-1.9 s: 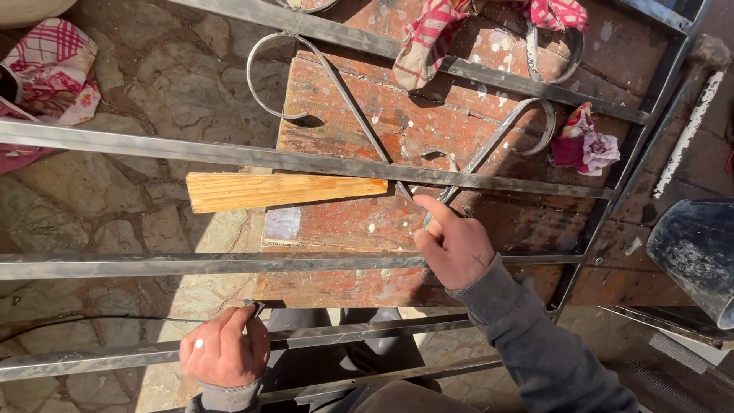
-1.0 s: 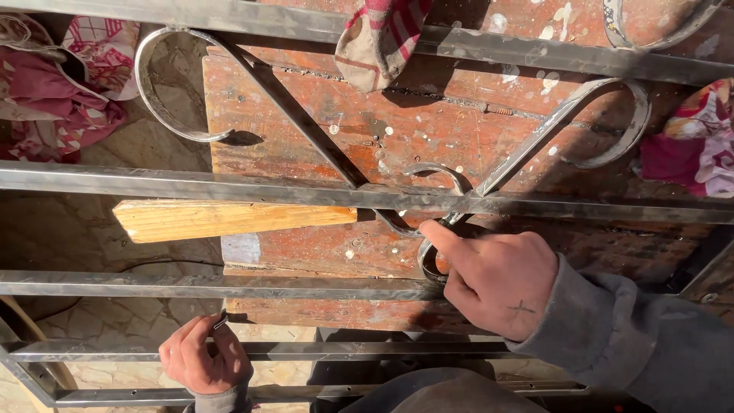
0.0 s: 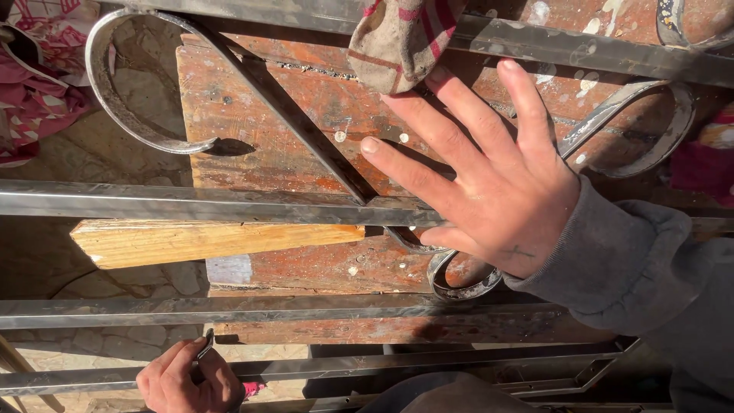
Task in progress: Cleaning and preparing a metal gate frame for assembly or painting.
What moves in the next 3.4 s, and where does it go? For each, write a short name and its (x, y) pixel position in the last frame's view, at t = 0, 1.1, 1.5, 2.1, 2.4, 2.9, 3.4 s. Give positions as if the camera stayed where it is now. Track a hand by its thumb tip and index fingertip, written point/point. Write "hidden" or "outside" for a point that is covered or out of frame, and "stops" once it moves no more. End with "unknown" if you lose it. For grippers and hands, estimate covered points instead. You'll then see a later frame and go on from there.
tapered wooden wedge: (216, 241) (216, 241) (216, 241) (216, 241) (216, 241) (233, 333) (299, 332)
small dark curved metal piece: (204, 349) (194, 359) (194, 360) (161, 379) (211, 343) (352, 242) hidden
left hand: (198, 351)/(194, 340) (210, 370)/(198, 350) (207, 371)/(196, 350) (174, 382)/(170, 372) (256, 321)/(230, 291) outside/(123, 377) outside
right hand: (428, 244)/(374, 148) (418, 221)/(354, 145) (422, 254)/(356, 152) (422, 225)/(371, 141) (465, 251)/(470, 214) (388, 354)/(388, 340) (396, 263)/(422, 249)

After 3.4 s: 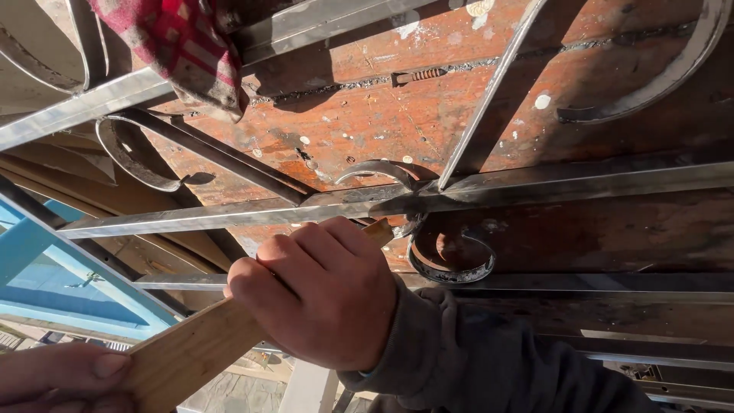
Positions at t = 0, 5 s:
tapered wooden wedge: (243, 321) (341, 244)
right hand: (247, 279)/(241, 270) (302, 296)/(308, 241)

